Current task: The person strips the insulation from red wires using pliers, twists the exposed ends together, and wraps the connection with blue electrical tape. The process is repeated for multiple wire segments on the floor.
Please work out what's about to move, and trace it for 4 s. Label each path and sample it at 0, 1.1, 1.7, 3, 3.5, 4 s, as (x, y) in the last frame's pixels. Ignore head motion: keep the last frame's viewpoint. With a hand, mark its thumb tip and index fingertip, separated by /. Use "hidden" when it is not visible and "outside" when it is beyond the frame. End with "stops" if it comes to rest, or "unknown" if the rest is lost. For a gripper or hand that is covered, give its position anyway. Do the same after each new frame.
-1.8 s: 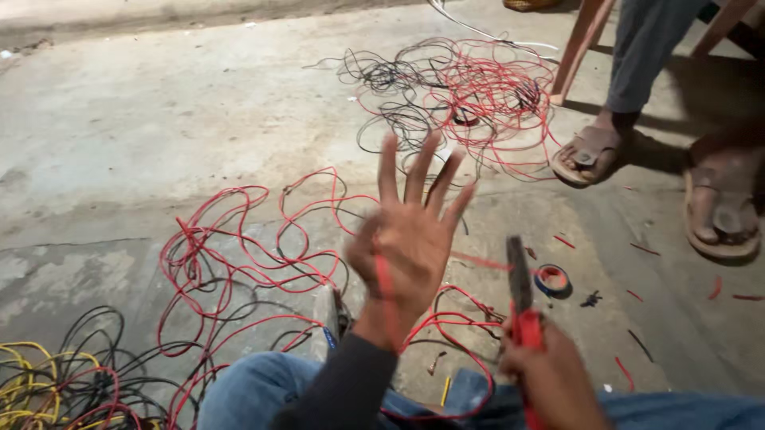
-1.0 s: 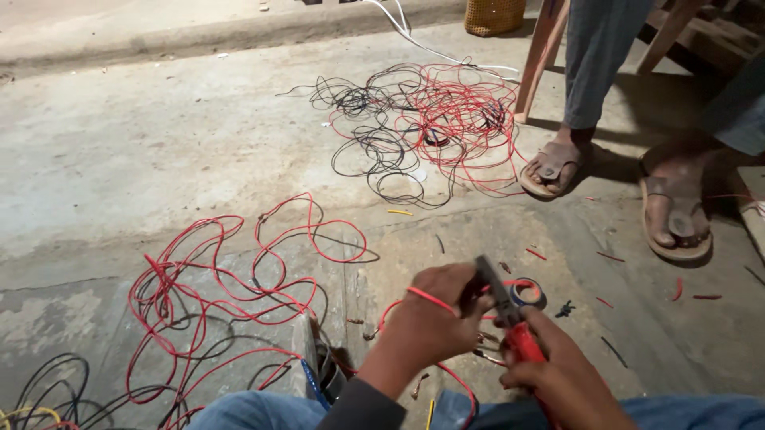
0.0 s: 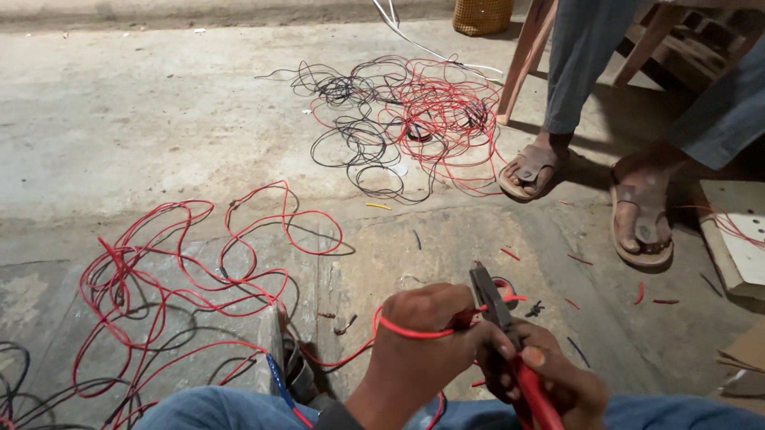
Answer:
red-handled pliers: (514, 352) (513, 342) (498, 337) (526, 341) (515, 342) (518, 355)
long red wire: (421, 333) (414, 301) (422, 320) (425, 323) (412, 296) (419, 321)
left hand: (497, 328)/(458, 324) (488, 321)/(448, 318) (478, 311)/(467, 316) (507, 333)/(482, 325) (492, 324)/(444, 320) (482, 325)/(453, 331)
right hand: (531, 363)/(507, 360) (492, 362)/(488, 346) (496, 357)/(487, 353) (522, 379)/(496, 356) (498, 371)/(496, 345) (502, 376)/(504, 359)

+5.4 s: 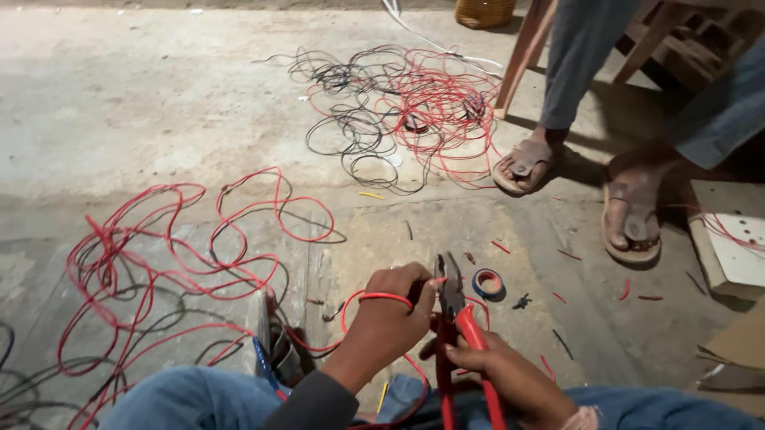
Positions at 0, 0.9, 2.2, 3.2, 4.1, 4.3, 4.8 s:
red-handled pliers: (458, 322) (455, 312) (499, 332) (510, 270) (498, 281) (482, 276) (427, 291)
long red wire: (387, 297) (367, 274) (407, 314) (432, 284) (457, 307) (438, 296) (313, 276)
left hand: (431, 285)/(427, 282) (421, 281)/(417, 296) (465, 300)/(451, 304) (464, 255)/(445, 261) (447, 230)/(450, 244) (407, 222)/(418, 237) (281, 225)/(294, 258)
right hand: (455, 349)/(439, 337) (447, 348)/(434, 317) (485, 346)/(487, 330) (467, 301)/(464, 290) (497, 296)/(487, 282) (488, 268)/(471, 264) (401, 234)/(368, 248)

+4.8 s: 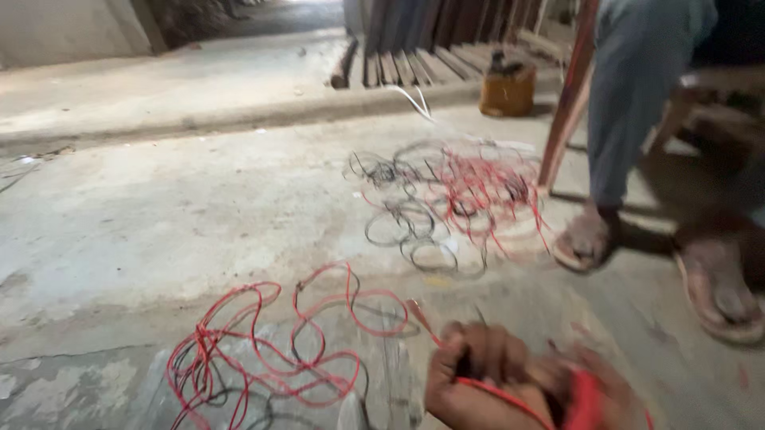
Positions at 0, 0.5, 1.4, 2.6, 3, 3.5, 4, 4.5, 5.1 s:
red-handled pliers: (583, 397) (574, 428) hidden hidden hidden hidden hidden hidden hidden
long red wire: (490, 389) (435, 334) (452, 353) (468, 349) (462, 344) (464, 345) (501, 358) (648, 350) (552, 369)
kinked red wire: hidden hidden (526, 398) (576, 294) (653, 411) outside (606, 391) (622, 257) (574, 250)
left hand: (449, 338)/(463, 371) (438, 311)/(450, 334) (488, 343)/(485, 346) (503, 338)/(493, 321) (511, 346)/(502, 318) (515, 340)/(502, 318) (579, 376)/(564, 338) (600, 378)/(596, 343) (522, 340)/(533, 328)
right hand: (538, 335)/(505, 350) (487, 372)/(464, 387) outside (644, 318)/(632, 314) (645, 315)/(628, 311) (579, 343)/(565, 353) (595, 326)/(586, 328) (704, 293)/(692, 290) (652, 315)/(634, 292)

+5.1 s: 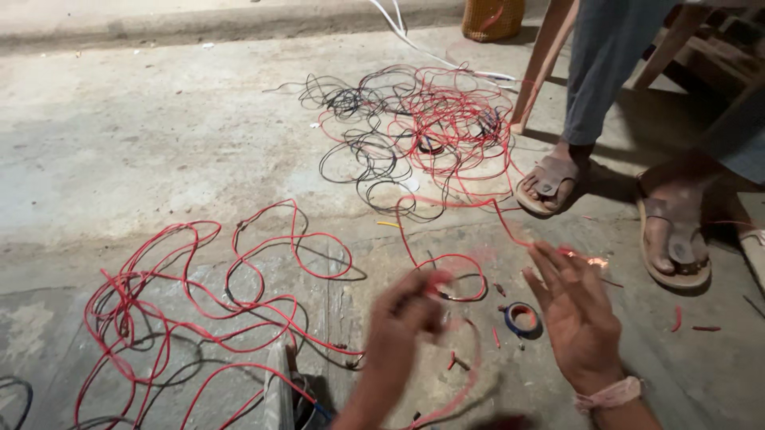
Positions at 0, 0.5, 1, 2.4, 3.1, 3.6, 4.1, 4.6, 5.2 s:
long red wire: (460, 328) (435, 293) (456, 359) (449, 367) (441, 376) (438, 388) (459, 349) (474, 360) (447, 399)
kinked red wire: (494, 203) (516, 208) (569, 257) (561, 259) (555, 258) (559, 257) (544, 248) (559, 254) (525, 251)
left hand: (431, 299)/(445, 287) (431, 300)/(445, 288) (475, 340)/(476, 335) (463, 316)/(463, 314) (467, 323)/(465, 316) (472, 336)/(469, 333) (477, 347)/(466, 337) (471, 346)/(461, 333) (447, 348)/(450, 340)
right hand: (573, 275)/(561, 249) (543, 276)/(540, 285) (497, 310)/(485, 309) (485, 317)/(478, 307) (482, 314)/(479, 333) (483, 324)/(490, 347) (480, 333)/(495, 344) (487, 333)/(497, 336) (472, 353)/(470, 354)

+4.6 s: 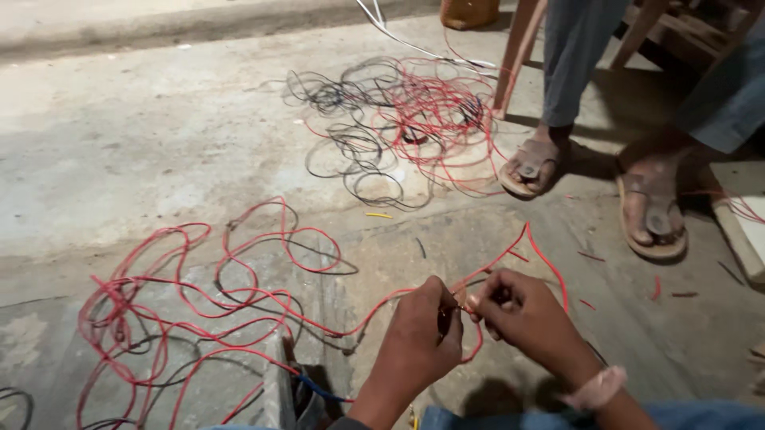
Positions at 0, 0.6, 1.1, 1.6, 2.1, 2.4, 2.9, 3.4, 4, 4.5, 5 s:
long red wire: (459, 328) (436, 366) (437, 353) (437, 359) (442, 350) (434, 359) (431, 336) (442, 345) (437, 338) (441, 348) (439, 356)
kinked red wire: (528, 223) (500, 222) (475, 207) (572, 305) (480, 211) (495, 225) (491, 228) (517, 258) (488, 229) (466, 228) (510, 254)
left hand: (456, 316)/(446, 305) (434, 320)/(436, 311) (422, 311)/(428, 305) (447, 351)/(434, 328) (429, 310)/(427, 305) (429, 329)/(429, 307) (415, 324)/(417, 309) (422, 339)/(432, 325) (442, 321)/(432, 305) (450, 307)/(448, 331) (442, 317)/(434, 321)
right hand: (471, 304)/(481, 308) (458, 325)/(457, 326) (456, 325)/(448, 304) (472, 309)/(473, 330) (456, 318)/(453, 296) (464, 316)/(453, 309) (463, 336)/(449, 306) (466, 313)/(463, 330) (462, 319)/(462, 294) (468, 322)/(460, 309) (464, 318)/(455, 338)

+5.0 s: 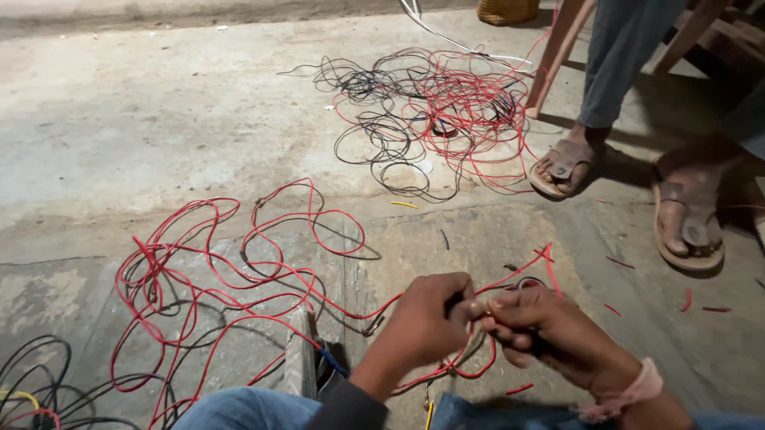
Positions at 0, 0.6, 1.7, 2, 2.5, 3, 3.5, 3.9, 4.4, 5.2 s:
long red wire: (469, 340) (466, 335) (469, 335) (468, 323) (471, 330) (464, 322) (445, 328) (444, 312) (445, 311) (447, 317)
kinked red wire: (547, 246) (506, 218) (529, 244) (514, 235) (508, 228) (500, 221) (498, 232) (508, 236) stops
left hand: (475, 303)/(465, 306) (468, 293)/(465, 318) (474, 314)/(462, 310) (461, 299)/(462, 294) (461, 312)/(463, 305) (465, 275)/(450, 296) (453, 288)/(419, 297) (455, 291)/(454, 288) (462, 301)/(456, 284) (467, 310)/(439, 296)
right hand: (495, 307)/(483, 326) (505, 323)/(488, 297) (503, 302)/(509, 328) (505, 292)/(497, 270) (498, 299)/(498, 292) (493, 296)/(499, 288) (478, 301)/(481, 293) (491, 295)/(495, 289) (498, 295)/(498, 290) (486, 302)/(477, 298)

